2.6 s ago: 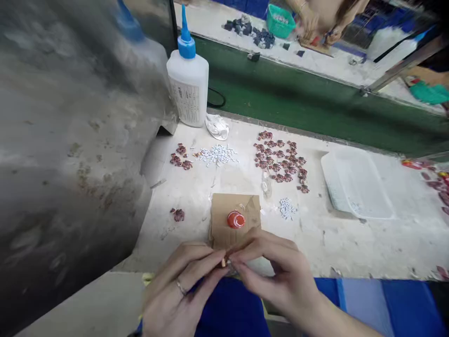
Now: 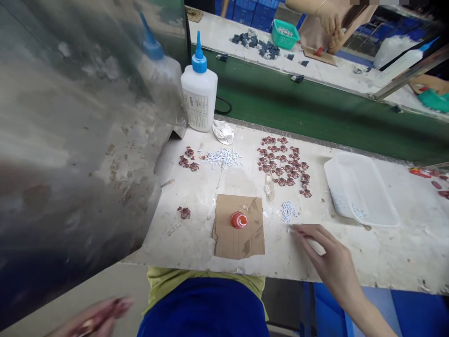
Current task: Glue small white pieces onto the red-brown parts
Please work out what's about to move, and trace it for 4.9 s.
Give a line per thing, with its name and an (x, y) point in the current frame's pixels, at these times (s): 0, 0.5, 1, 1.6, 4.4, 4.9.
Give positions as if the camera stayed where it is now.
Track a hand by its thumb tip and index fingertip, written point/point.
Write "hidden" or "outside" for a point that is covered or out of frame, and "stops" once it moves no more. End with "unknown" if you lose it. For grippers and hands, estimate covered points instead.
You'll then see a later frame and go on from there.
red-brown part: hidden (204, 269) (203, 253) (227, 253) hidden hidden
red-brown part: hidden hidden hidden hidden (174, 278) (205, 252)
small white piece: hidden (285, 227) (246, 222) (238, 247) hidden hidden
small white piece: hidden hidden hidden hidden (275, 222) (245, 220)
right hand: (300, 237)/(292, 232) (286, 229)/(285, 233) (255, 223)/(249, 226) (246, 247)/(244, 253) (281, 227)/(276, 229) (254, 223)/(245, 224)

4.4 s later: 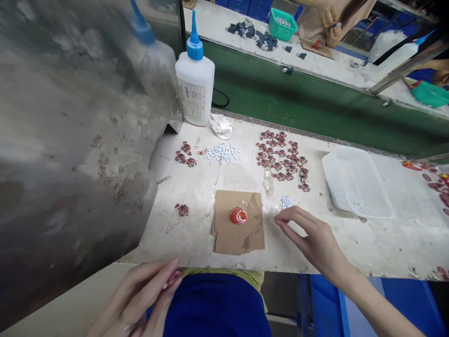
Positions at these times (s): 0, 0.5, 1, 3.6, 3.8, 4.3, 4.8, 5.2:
red-brown part: (173, 277) (205, 250) (225, 252) (253, 147) stops
small white piece: (274, 217) (244, 216) (241, 240) hidden hidden hidden hidden hidden
small white piece: hidden hidden hidden hidden hidden (271, 218) (244, 212) (247, 218)
left hand: (171, 276)/(172, 263) (199, 256)/(201, 249) (224, 250)/(228, 245) unknown
right hand: (280, 222)/(276, 224) (254, 219)/(244, 219) (249, 243)/(244, 244) (284, 219)/(283, 221) (285, 223)/(283, 221) (278, 221)/(275, 223) (254, 219)/(245, 219) (256, 225)/(248, 224)

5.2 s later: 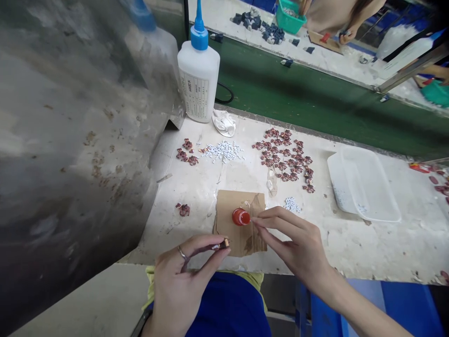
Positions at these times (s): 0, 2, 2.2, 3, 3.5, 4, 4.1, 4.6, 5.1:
red-brown part: (221, 244) (253, 130) stops
red-brown part: hidden hidden hidden (192, 270) (208, 245) (212, 246) (211, 245) (237, 256) (237, 255)
small white piece: hidden hidden hidden (278, 219) (259, 220) (249, 217) (251, 216) (244, 252) hidden
right hand: (261, 227)/(252, 227) (275, 153)/(272, 146) (291, 219)/(284, 216) (284, 222)/(277, 223) (267, 222)/(263, 225) (258, 219)/(249, 222) (260, 221)/(253, 224) (249, 257)/(249, 261) (254, 263)/(241, 261)

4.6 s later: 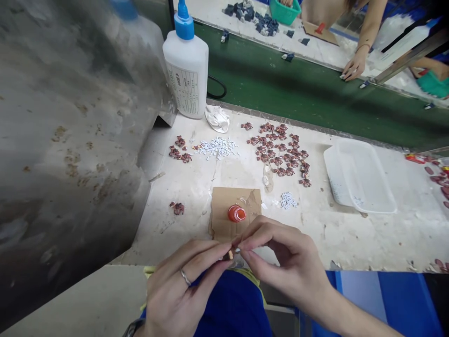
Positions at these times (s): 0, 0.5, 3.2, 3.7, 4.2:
red-brown part: (229, 255) (228, 253) (253, 126) stops
small white piece: hidden hidden (272, 211) (244, 214) (249, 220)
right hand: (243, 255)/(242, 259) (247, 261)/(234, 259) (278, 216)/(273, 215) (254, 219)/(245, 218) (257, 225)/(251, 227)

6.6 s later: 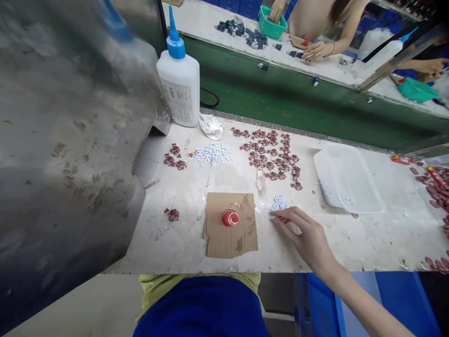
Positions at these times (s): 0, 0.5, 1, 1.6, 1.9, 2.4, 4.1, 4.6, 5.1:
red-brown part: hidden hidden (163, 273) (194, 245) (209, 256) (216, 260) hidden hidden hidden
small white piece: hidden hidden (247, 226) (235, 219) (234, 237) hidden hidden hidden hidden
right hand: (278, 223)/(272, 220) (274, 227)/(274, 222) (255, 228)/(252, 230) (245, 224)/(236, 224) (243, 241)/(237, 243) (231, 260)/(221, 265) (284, 185)/(279, 181) (279, 224)/(266, 219) (273, 219)/(269, 218)

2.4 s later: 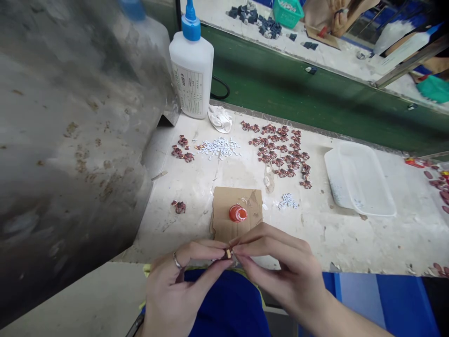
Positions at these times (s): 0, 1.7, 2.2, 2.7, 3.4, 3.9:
red-brown part: hidden hidden hidden hidden (216, 248) (230, 249)
small white piece: hidden hidden hidden (275, 211) (245, 214) (245, 238)
right hand: (242, 255)/(233, 259) (294, 182)/(289, 177) (286, 221)/(273, 215) (281, 215)/(276, 214) (255, 220)/(245, 218) (253, 240)/(247, 242)

